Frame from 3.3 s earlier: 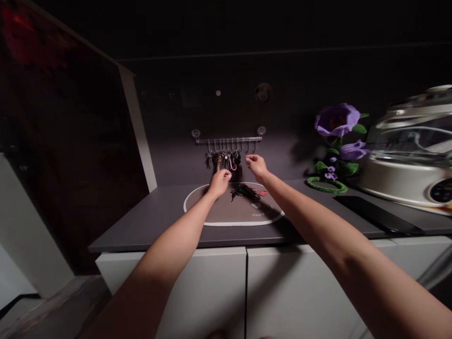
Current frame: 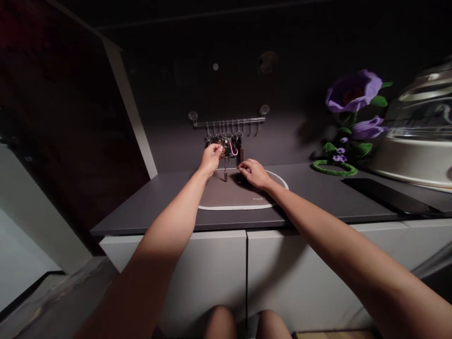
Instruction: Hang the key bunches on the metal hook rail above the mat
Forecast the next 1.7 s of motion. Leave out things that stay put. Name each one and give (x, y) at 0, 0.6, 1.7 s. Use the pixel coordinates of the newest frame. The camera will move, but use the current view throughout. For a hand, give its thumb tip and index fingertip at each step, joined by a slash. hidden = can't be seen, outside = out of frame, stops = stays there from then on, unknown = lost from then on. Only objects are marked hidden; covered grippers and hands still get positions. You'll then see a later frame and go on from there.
key bunch with black-headed silver key: (225, 161) (234, 162) (237, 161)
left hand: (222, 148)/(223, 149) (233, 150)/(235, 154) (234, 150)/(235, 148)
right hand: (240, 168)/(238, 170) (235, 164)/(238, 153) (242, 150)/(243, 153)

